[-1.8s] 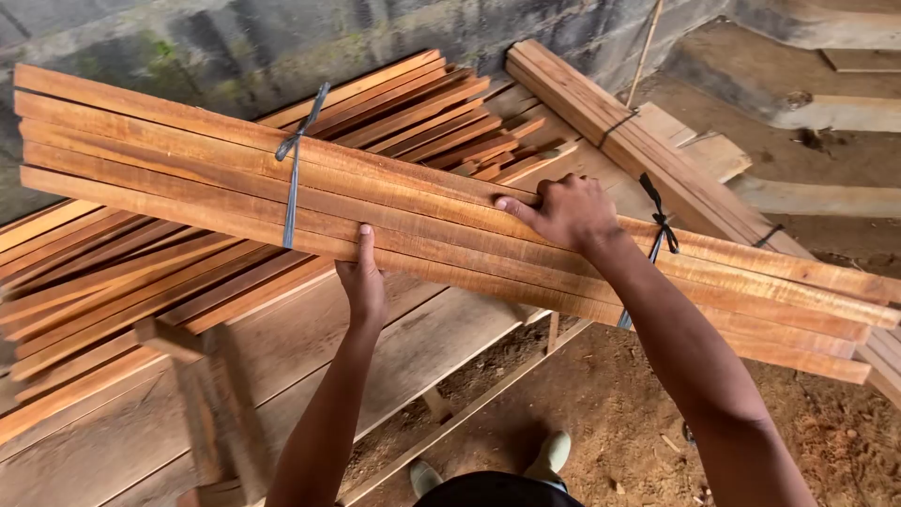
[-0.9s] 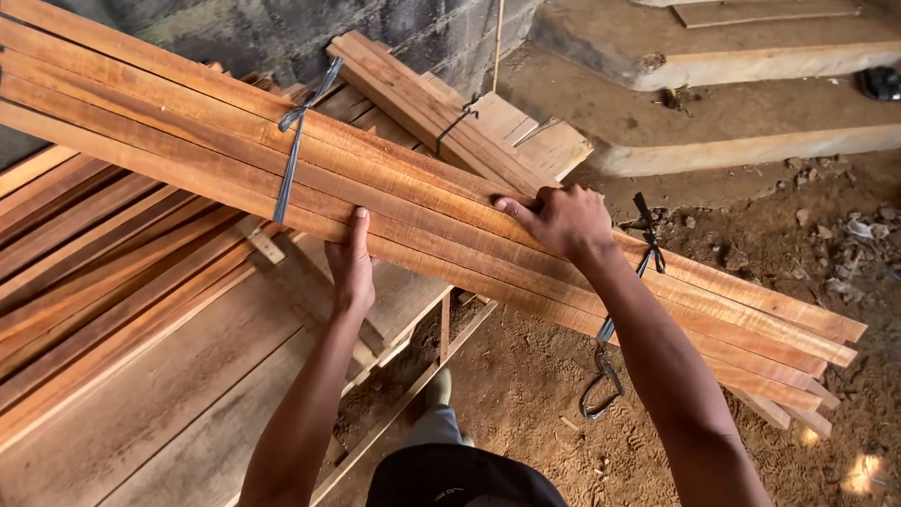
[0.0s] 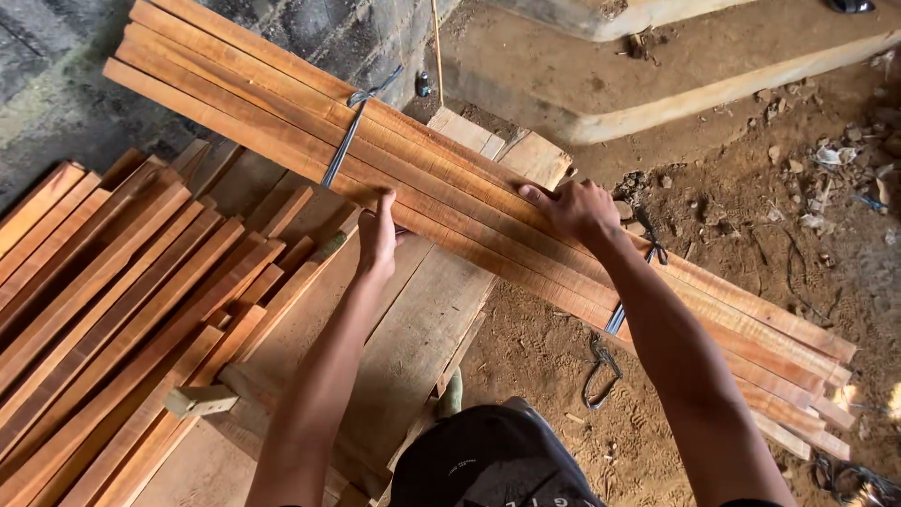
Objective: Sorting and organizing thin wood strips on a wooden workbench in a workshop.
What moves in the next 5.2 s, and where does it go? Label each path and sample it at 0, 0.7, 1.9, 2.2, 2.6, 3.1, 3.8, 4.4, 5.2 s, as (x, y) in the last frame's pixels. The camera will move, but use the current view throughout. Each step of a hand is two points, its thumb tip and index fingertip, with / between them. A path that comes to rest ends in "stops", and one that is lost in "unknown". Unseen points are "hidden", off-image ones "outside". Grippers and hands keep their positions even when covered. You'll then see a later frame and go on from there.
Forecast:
tied bundle of wood strips: (472, 218) (484, 215) (488, 228) (487, 221) (476, 217) (465, 217) (470, 224) (464, 230) (533, 207)
left hand: (398, 181)/(387, 203) (422, 181)/(407, 205) (421, 219)/(429, 242) (418, 222)/(426, 243) (419, 204)/(424, 231) (409, 204)/(412, 231) (435, 223)/(393, 199) (416, 246)/(399, 213) (414, 306)/(391, 271)
right hand: (523, 190)/(558, 226) (527, 198)/(551, 230) (540, 224)/(563, 255) (537, 215)/(560, 248) (526, 214)/(549, 243) (517, 211)/(541, 241) (504, 214)/(517, 215) (503, 222)/(519, 211) (482, 263)/(479, 218)

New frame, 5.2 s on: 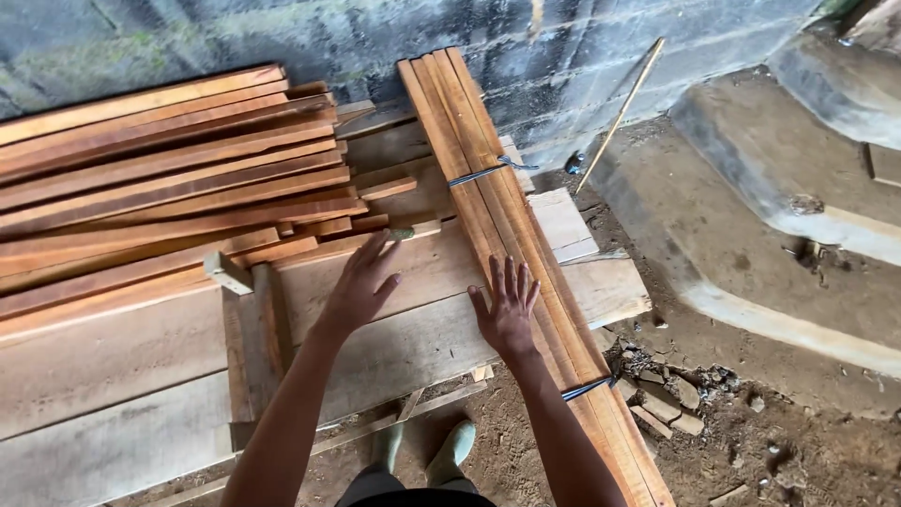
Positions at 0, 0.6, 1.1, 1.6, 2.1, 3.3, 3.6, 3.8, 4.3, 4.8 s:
left hand: (399, 277)/(403, 240) (332, 331)/(326, 291) (139, 443)/(139, 388) (58, 384)/(104, 398) (87, 331)/(44, 309) (15, 315)/(49, 298) (84, 306)/(105, 303) (75, 290)/(91, 282) (24, 309)/(24, 294) (2, 252)/outside
right hand: (468, 286)/(492, 256) (393, 305)/(413, 268) (176, 425)/(144, 370) (112, 429)/(71, 385) (98, 382)/(55, 333) outside (32, 299)/(49, 290) (115, 273)/(130, 270) (225, 247)/(224, 233) (232, 188)/(215, 167)

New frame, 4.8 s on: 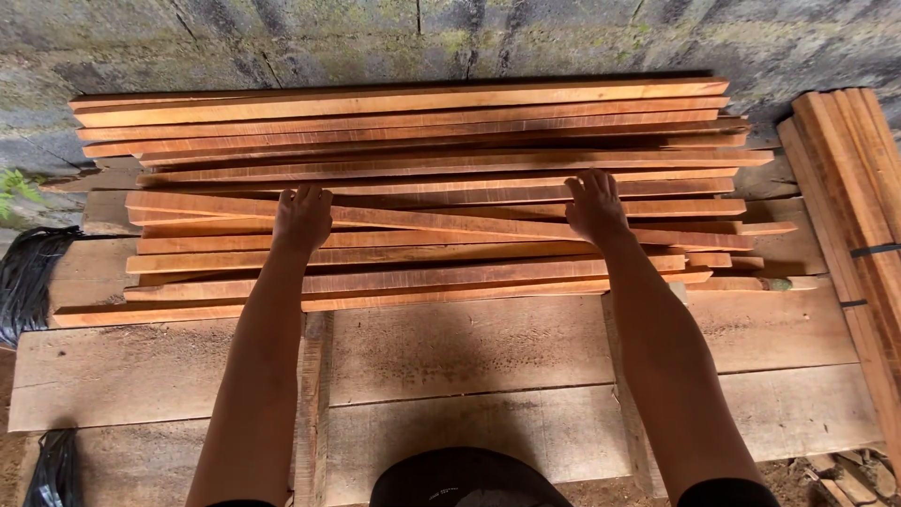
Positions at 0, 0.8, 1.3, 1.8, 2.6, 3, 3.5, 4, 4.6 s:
thin wood strip with dark middle: (458, 162) (458, 164) (443, 166) (453, 214) (435, 280) (453, 327) (464, 348) (459, 359) (449, 374)
left hand: (322, 213)/(323, 201) (324, 185)/(319, 176) (310, 165)/(308, 165) (294, 211)/(284, 199) (276, 274)/(279, 258) (310, 335)/(282, 311) (308, 340)/(296, 325) (327, 363)/(308, 347) (354, 384)/(336, 357)
right hand: (570, 206)/(566, 182) (555, 178)/(558, 154) (564, 181)/(566, 164) (589, 197)/(598, 179) (581, 254)/(594, 248) (567, 312)/(587, 286) (584, 322)/(595, 305) (565, 334)/(571, 314) (553, 358)/(557, 333)

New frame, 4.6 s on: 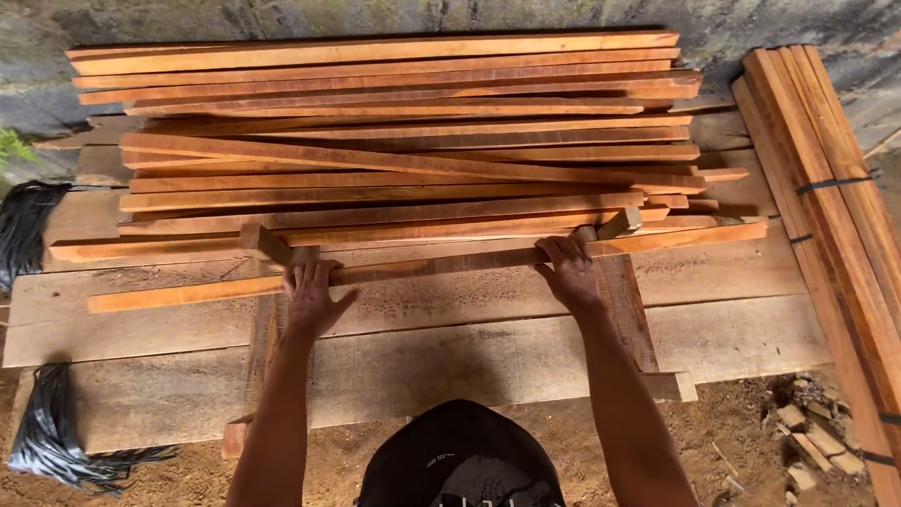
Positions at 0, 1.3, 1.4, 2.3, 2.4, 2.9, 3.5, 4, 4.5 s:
left hand: (355, 294)/(338, 269) (448, 280)/(457, 251) (426, 278)/(432, 247) (370, 281)/(348, 271) (370, 280)/(347, 270) (370, 276)/(349, 268) (377, 278)/(358, 268) stops
right hand: (534, 268)/(537, 244) (461, 273)/(462, 253) (479, 276)/(474, 250) (529, 264)/(542, 267) (530, 264)/(544, 269) (525, 259)/(541, 263) (534, 254)/(547, 260) (531, 255)/(551, 259) (522, 252)/(552, 260)

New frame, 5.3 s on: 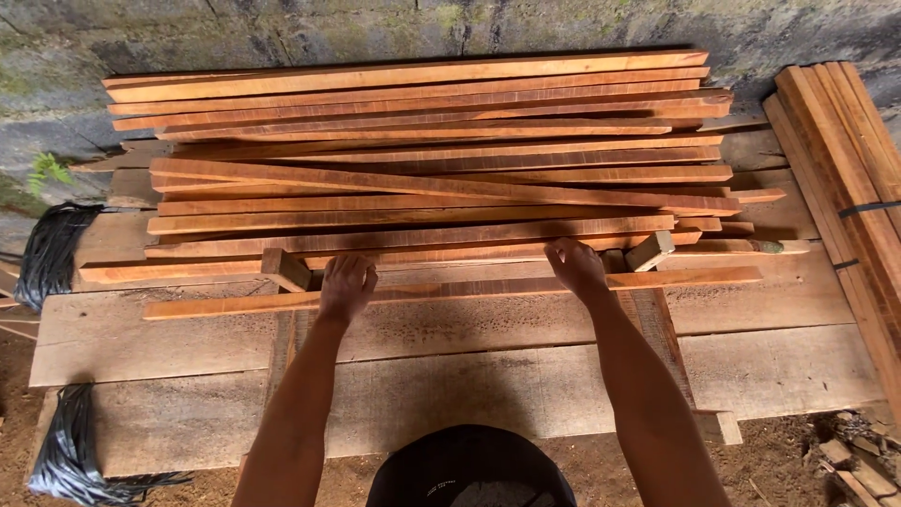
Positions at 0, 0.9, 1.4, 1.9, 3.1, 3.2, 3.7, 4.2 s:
thin orange wood strip: (443, 187) (434, 173) (442, 183) (430, 186) (425, 202) (428, 206) (429, 226) (439, 245)
left hand: (372, 268)/(370, 268) (348, 190)/(347, 159) (362, 198)/(345, 184) (351, 196)/(337, 185) (323, 205)/(315, 200) (329, 211)/(323, 200) (350, 241)/(328, 222) (359, 258)/(349, 235)
right hand: (544, 252)/(550, 251) (531, 201)/(538, 167) (531, 196)/(540, 171) (538, 199)/(551, 179) (583, 193)/(593, 191) (556, 212)/(562, 190) (550, 237)/(567, 216) (547, 254)/(562, 232)

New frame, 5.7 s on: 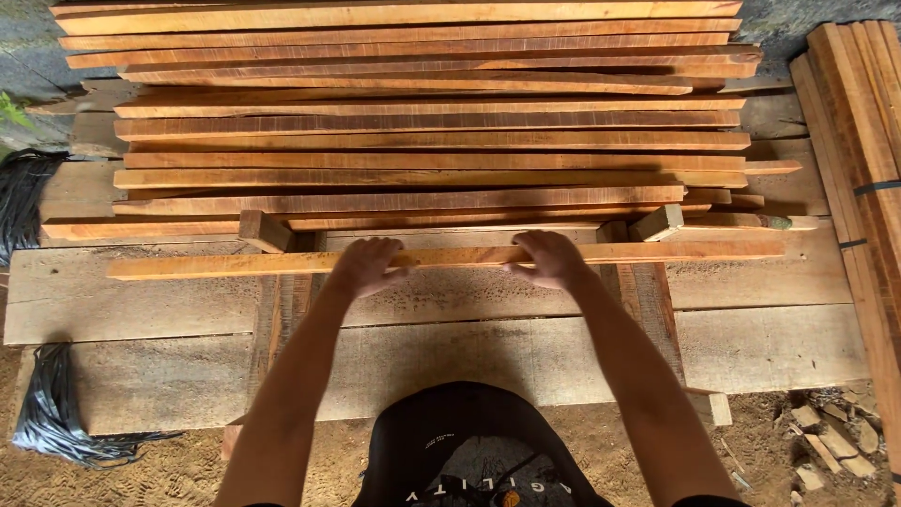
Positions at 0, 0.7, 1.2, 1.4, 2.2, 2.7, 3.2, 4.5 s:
left hand: (408, 275)/(395, 254) (368, 269)/(352, 246) (377, 271)/(357, 250) (383, 270)/(361, 249) (378, 269)/(357, 250) (382, 268)/(369, 246) (387, 269)/(369, 245) (390, 240)/(378, 254)
right hand: (511, 270)/(517, 247) (551, 262)/(561, 240) (548, 267)/(558, 246) (544, 266)/(557, 244) (541, 266)/(557, 247) (537, 264)/(549, 244) (538, 269)/(544, 247) (539, 215)/(548, 232)

